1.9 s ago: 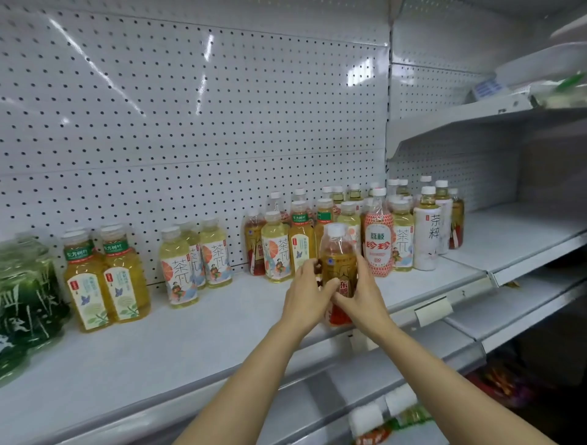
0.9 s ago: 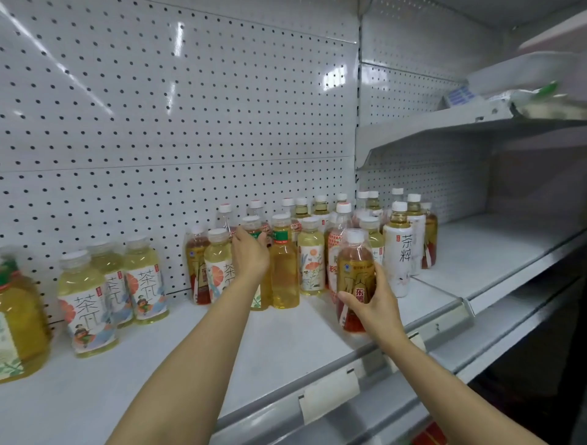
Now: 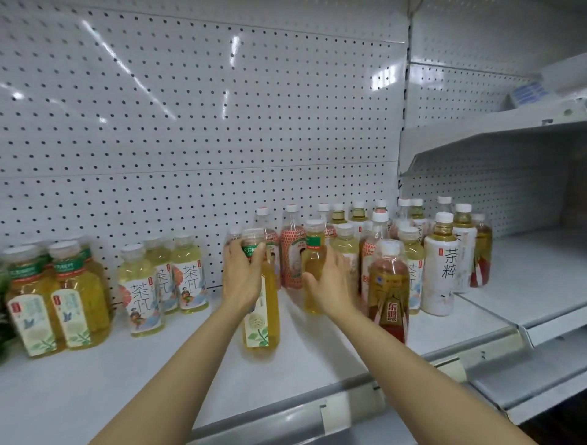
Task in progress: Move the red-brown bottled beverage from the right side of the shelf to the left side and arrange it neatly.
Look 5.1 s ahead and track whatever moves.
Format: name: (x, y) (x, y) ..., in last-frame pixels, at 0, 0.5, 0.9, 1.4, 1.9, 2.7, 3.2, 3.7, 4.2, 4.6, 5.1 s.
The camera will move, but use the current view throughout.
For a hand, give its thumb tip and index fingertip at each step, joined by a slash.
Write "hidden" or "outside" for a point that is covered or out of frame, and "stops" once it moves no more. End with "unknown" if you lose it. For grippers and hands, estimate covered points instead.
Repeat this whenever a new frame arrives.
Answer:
yellow tea bottle with green collar: (260, 292) (189, 315) (190, 322) (183, 320) (51, 325) (3, 330) (13, 325) (33, 315) (4, 316) stops
yellow tea bottle with green collar: (315, 267) (309, 274) (302, 283) (288, 287) (184, 307) (71, 319) (71, 312) (61, 312) stops
left hand: (259, 242)/(248, 242) (189, 257)/(174, 258) (193, 265)/(173, 263) (214, 338)/(163, 315) (86, 354)/(20, 330) (42, 356)/outside (45, 358)/outside (55, 341)/(19, 319) (59, 323)/(19, 284) (208, 301)/(193, 275) (277, 267)/(242, 251)
right hand: (303, 270)/(329, 239) (292, 278)/(320, 249) (271, 307)/(301, 268) (270, 318)/(299, 280) (156, 347)/(198, 298) (80, 351)/(100, 309) (69, 329)/(88, 299) (50, 321)/(77, 304) (109, 326)/(135, 299) (248, 323)/(262, 299) (312, 292)/(321, 275)

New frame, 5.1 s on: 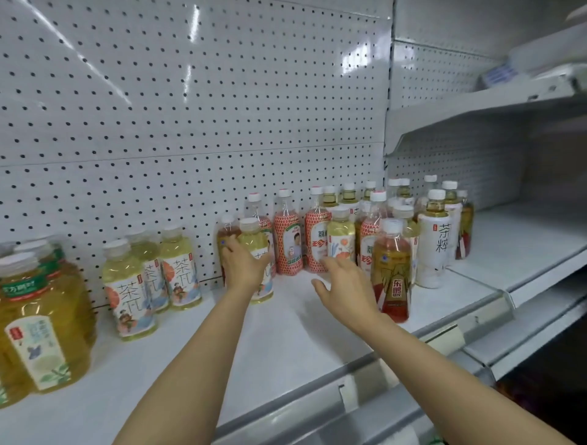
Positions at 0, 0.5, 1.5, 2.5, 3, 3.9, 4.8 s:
red-brown drink bottle: (392, 271) (392, 271) (392, 271) (392, 271) (392, 271) (392, 271) (344, 270)
pale yellow Cha Pi bottle: (256, 261) (240, 277) (124, 327) (134, 304) (126, 302) (129, 308) (129, 308)
pale yellow Cha Pi bottle: (341, 240) (336, 247) (209, 295) (182, 283) stops
left hand: (274, 254)/(235, 240) (251, 264)/(234, 256) (140, 316)/(115, 294) (157, 314)/(113, 303) (156, 311)/(83, 281) (413, 287)/(363, 263) (364, 276)/(321, 255)
right hand: (315, 276)/(321, 258) (322, 228)/(349, 204) (189, 252)/(204, 233) (168, 298)/(193, 278) (199, 303)/(220, 277) (437, 327)/(439, 309) (436, 268)/(454, 244)

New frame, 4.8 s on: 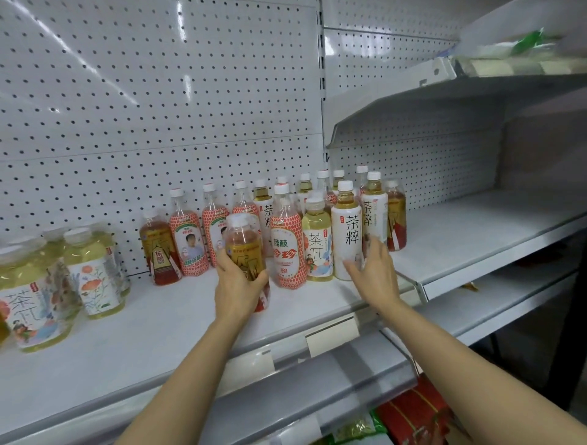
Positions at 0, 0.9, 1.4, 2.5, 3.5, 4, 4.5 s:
red-brown drink bottle: (246, 262) (249, 263) (249, 263) (249, 263) (192, 266) (166, 260) (166, 260)
pale yellow Cha Pi bottle: (317, 239) (325, 234) (329, 241) (220, 282) (65, 299) (76, 282) (80, 284)
white-label tea bottle: (347, 231) (376, 238) (367, 237) (355, 243) stops
left hand: (268, 268)/(227, 248) (328, 221)/(302, 197) (341, 232)/(311, 211) (243, 255)/(193, 229) (98, 278)/(37, 272) (113, 272)/(37, 259) (109, 309)/(118, 278)
right hand: (346, 260)/(368, 236) (363, 259)/(383, 237) (354, 257)/(375, 237) (286, 277)/(306, 239) (168, 287)/(198, 263) (144, 276)/(175, 256) (144, 278)/(177, 254)

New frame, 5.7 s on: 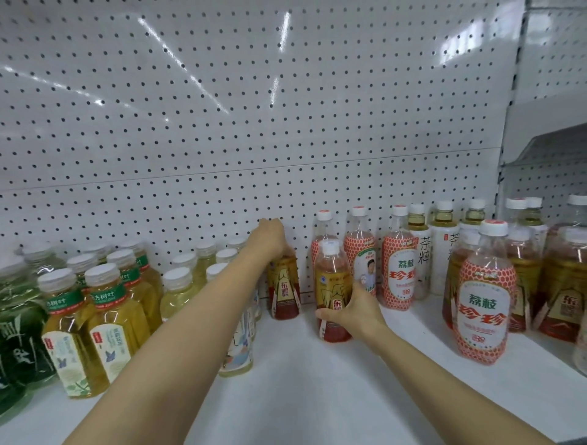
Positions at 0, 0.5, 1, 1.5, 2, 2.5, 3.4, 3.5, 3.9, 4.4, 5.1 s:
red-brown drink bottle: (333, 291) (359, 301) (337, 300) (312, 286) (313, 281) (313, 276) (319, 276) stops
pink lychee soda bottle: (323, 240) (331, 262) (352, 261) stops
pink lychee soda bottle: (485, 294) (485, 294) (485, 294) (485, 294) (485, 294) (485, 294) (485, 294) (485, 294) (483, 292) (416, 290) (396, 274)
red-brown drink bottle: (456, 280) (456, 280) (456, 280) (456, 280) (456, 280) (456, 280) (456, 280) (456, 280) (456, 280) (456, 280) (427, 281)
left hand: (296, 249)/(276, 228) (336, 224)/(327, 228) (351, 230)/(338, 228) (288, 242)/(287, 228) (283, 249)/(288, 230) (282, 260)/(286, 227) (435, 309)/(413, 275) (476, 308)/(442, 274) (515, 303)/(452, 265) (440, 291)/(390, 281) (418, 277)/(371, 267)
right hand: (313, 310)/(334, 288) (337, 322)/(357, 295) (317, 322)/(337, 293) (291, 303)/(321, 284) (302, 298)/(324, 284) (308, 297)/(327, 281) (466, 342)/(472, 319) (489, 342)/(493, 320) (565, 350)/(569, 325) (525, 329)/(524, 301) (451, 261)/(494, 223)

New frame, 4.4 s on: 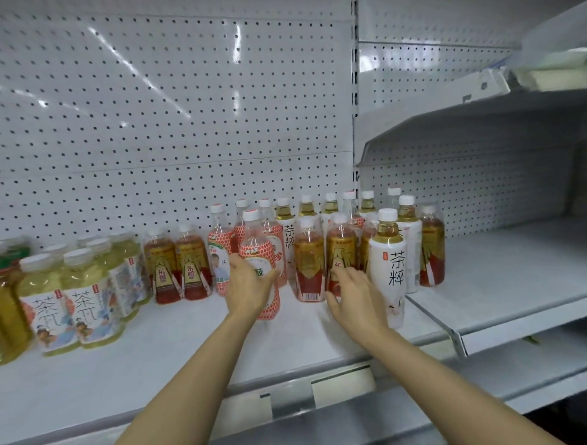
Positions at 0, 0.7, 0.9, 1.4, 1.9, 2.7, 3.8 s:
pink lychee soda bottle: (258, 265) (252, 255) stops
red-brown drink bottle: (309, 261) (306, 258) (307, 260) (332, 285) (309, 299) (184, 288) (189, 277)
red-brown drink bottle: (341, 254) (341, 254) (341, 254) (338, 240) (298, 266) (147, 301) (153, 279)
left hand: (279, 266)/(243, 260) (273, 257)/(236, 251) (270, 255)/(232, 245) (336, 244)/(337, 246) (310, 268)/(299, 258) (171, 303)/(138, 287) (168, 293)/(133, 277)
right hand: (326, 289)/(331, 268) (290, 241)/(322, 209) (291, 243)/(319, 211) (316, 260)/(347, 215) (294, 281)/(319, 230) (164, 279)/(186, 238) (171, 289)/(208, 265)

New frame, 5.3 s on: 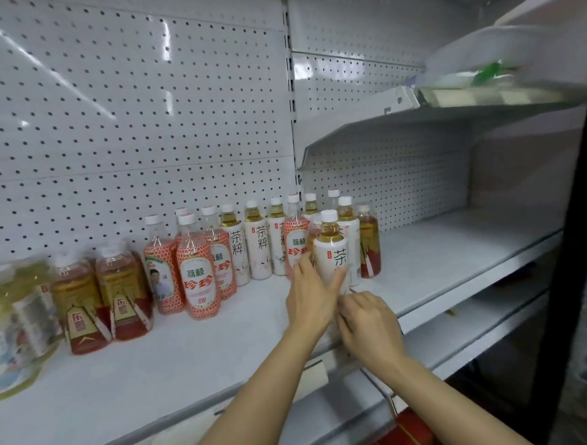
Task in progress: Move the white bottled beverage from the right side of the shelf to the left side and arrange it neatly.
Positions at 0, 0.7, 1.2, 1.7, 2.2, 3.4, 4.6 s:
white-label tea bottle: (331, 259) (257, 264) (254, 251) stops
red-brown drink bottle: (319, 249) (319, 249) (319, 249) (321, 255) (286, 265) (52, 343) (61, 322)
red-brown drink bottle: (369, 242) (369, 242) (369, 242) (366, 240) (381, 246) (124, 328) (122, 308)
left hand: (343, 264)/(311, 252) (281, 261)/(250, 257) (291, 236)/(257, 221) (338, 269)/(308, 260) (307, 283)/(272, 277) (101, 350)/(39, 346) (94, 337)/(32, 327)
right hand: (342, 313)/(341, 315) (342, 280)/(343, 262) (364, 268)/(368, 258) (356, 254)/(371, 235) (372, 254)/(387, 239) (115, 349)/(133, 305) (146, 330)/(154, 305)

